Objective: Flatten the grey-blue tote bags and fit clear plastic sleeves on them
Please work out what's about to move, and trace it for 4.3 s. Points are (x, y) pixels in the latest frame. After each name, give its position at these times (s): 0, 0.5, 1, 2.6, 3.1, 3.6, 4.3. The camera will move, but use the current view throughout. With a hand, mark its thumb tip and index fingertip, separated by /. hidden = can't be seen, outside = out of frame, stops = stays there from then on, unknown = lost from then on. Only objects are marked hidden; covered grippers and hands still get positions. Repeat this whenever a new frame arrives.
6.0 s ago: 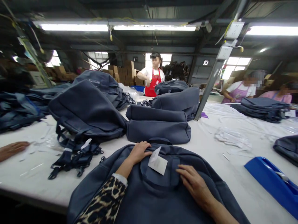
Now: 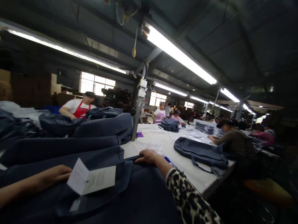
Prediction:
grey-blue tote bag with hang tags: (119, 199) (94, 218) (98, 221) (82, 219) (82, 219) (82, 219) (103, 221)
left hand: (80, 171)/(72, 180) (81, 180)/(81, 182) (81, 180)/(74, 187) outside/(84, 215) outside/(109, 208) outside/(109, 210) (107, 222)/(104, 220)
right hand: (133, 163)/(140, 160) (125, 165)/(131, 164) (125, 170)/(130, 168) unknown

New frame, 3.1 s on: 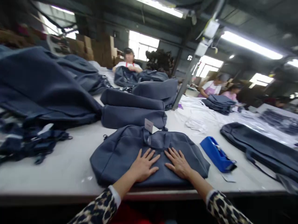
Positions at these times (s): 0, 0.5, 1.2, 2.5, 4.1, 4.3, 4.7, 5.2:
grey-blue tote bag with hang tags: (150, 157) (150, 157) (159, 162) (154, 154) (166, 149) (173, 138) (168, 162) (162, 175)
left hand: (158, 167)/(161, 155) (156, 168)/(160, 156) (159, 163)/(157, 160) (154, 151)/(155, 149) (168, 148)/(174, 145) (182, 122)/(179, 121) (132, 138)/(133, 135) (123, 172)/(124, 168)
right hand: (166, 162)/(165, 150) (178, 159)/(177, 148) (178, 160)/(175, 152) (159, 135)/(158, 134) unknown

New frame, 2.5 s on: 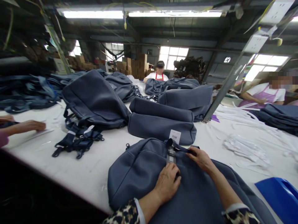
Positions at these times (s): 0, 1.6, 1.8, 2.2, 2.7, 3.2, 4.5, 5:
grey-blue tote bag with hang tags: (179, 187) (202, 196) (226, 198) outside outside (181, 221) (176, 217) outside
left hand: (178, 178)/(180, 176) (205, 192)/(216, 189) (246, 167)/(236, 160) (152, 162)/(154, 157) (139, 199)/(140, 192) (134, 210)/(134, 196) (177, 194)/(180, 182) (159, 203)/(162, 197)

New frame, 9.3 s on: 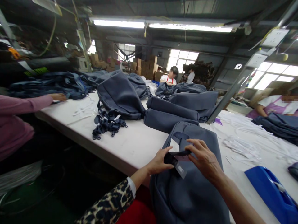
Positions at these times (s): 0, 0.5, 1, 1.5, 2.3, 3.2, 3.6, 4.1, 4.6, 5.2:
grey-blue tote bag with hang tags: (191, 174) (192, 174) (193, 175) (193, 174) (193, 174) (196, 173) (192, 174) (189, 175) (184, 170) (181, 159)
left hand: (172, 167)/(173, 148) (174, 152)/(172, 158) (166, 150)/(165, 147) (165, 167)/(161, 170) (160, 157)/(158, 162) (173, 173)/(171, 181) (157, 157)/(154, 157) (183, 168)/(185, 156) (181, 178)/(190, 173) (177, 179)/(186, 174)
right hand: (191, 153)/(186, 151) (184, 152)/(188, 142) (182, 164)/(182, 164) (181, 176)/(175, 171) (178, 178)/(172, 174) (172, 168)/(174, 170) (172, 169)/(175, 173) unknown

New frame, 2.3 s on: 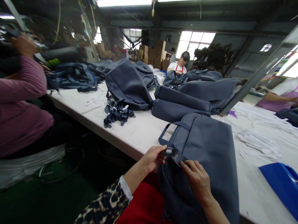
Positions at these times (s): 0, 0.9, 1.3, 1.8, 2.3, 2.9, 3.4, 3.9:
grey-blue tote bag with hang tags: (201, 165) (204, 164) (200, 165) (197, 165) (191, 161) (189, 150) (190, 148) (190, 136)
left hand: (168, 146)/(166, 151) (181, 162)/(178, 169) (165, 147)/(161, 146) (192, 158)/(195, 147) (188, 168)/(199, 163) (184, 168)/(194, 164) unknown
right hand: (186, 167)/(180, 163) (180, 158)/(182, 159) (180, 159)/(183, 162) unknown

